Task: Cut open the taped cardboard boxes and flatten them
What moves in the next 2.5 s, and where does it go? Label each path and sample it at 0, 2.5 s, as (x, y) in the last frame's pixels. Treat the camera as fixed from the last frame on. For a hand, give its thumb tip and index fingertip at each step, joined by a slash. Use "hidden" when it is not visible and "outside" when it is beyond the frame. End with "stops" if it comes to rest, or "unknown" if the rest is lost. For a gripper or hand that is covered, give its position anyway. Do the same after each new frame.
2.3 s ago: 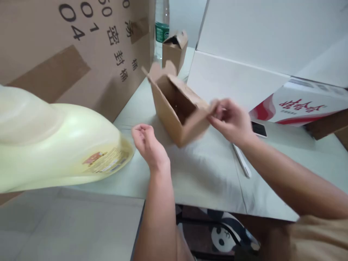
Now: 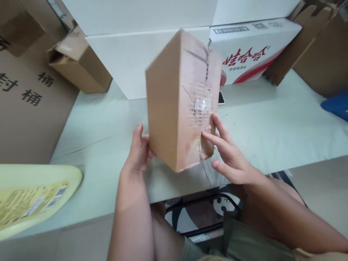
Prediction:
small brown taped cardboard box: (182, 102) (168, 150)
left hand: (147, 122)/(162, 136) (145, 133)/(137, 120)

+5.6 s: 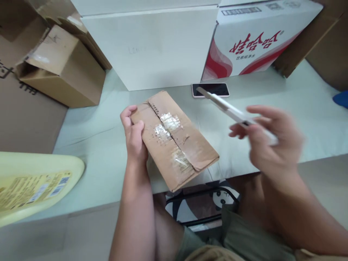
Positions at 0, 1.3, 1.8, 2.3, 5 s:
small brown taped cardboard box: (174, 140) (156, 146) (155, 152) (174, 121) (197, 167)
white utility knife: (237, 115) (191, 127) hidden hidden hidden
left hand: (141, 119)/(135, 109) (92, 121)/(108, 136) unknown
right hand: (250, 126)/(239, 114) (217, 144)/(195, 131) (211, 158)/(186, 131) (203, 148)/(213, 109) (221, 136)/(213, 128)

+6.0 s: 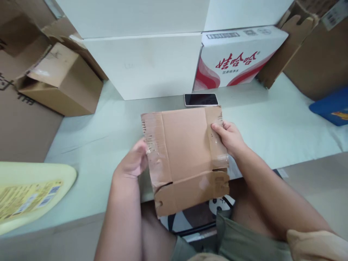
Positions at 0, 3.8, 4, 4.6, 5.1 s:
small brown taped cardboard box: (186, 158) (291, 54) stops
small brown taped cardboard box: (63, 83) (63, 83) (63, 83) (63, 83) (86, 85)
left hand: (151, 137)/(160, 138) (135, 118)/(142, 121) (127, 119)/(136, 123) (79, 137)/(94, 140) (72, 145)/(84, 147)

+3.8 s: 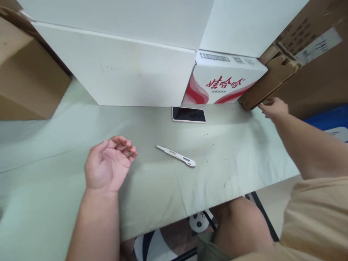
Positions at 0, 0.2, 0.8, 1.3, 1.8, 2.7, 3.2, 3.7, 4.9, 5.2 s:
small brown taped cardboard box: (27, 80) (27, 80) (27, 80) (52, 82) (154, 169) (156, 170) (156, 167) (157, 164) (139, 125) (159, 126)
left hand: (110, 139)/(120, 142) (97, 142)/(111, 145) (5, 169)/(38, 171) outside/(17, 181) (43, 170)/(60, 152) (110, 158)/(109, 138) (111, 158)/(105, 149) (114, 155)/(109, 149) (99, 149)/(95, 148) (116, 152)/(140, 158)

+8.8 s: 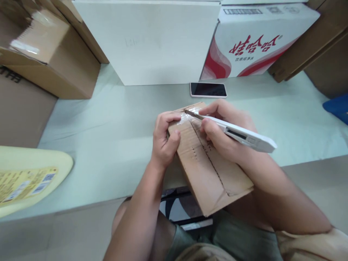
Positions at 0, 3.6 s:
small brown taped cardboard box: (209, 161) (179, 108)
white utility knife: (233, 131) (215, 144)
left hand: (180, 132)/(182, 121) (133, 115)/(139, 110)
right hand: (199, 120)/(199, 121) (208, 124)/(208, 116)

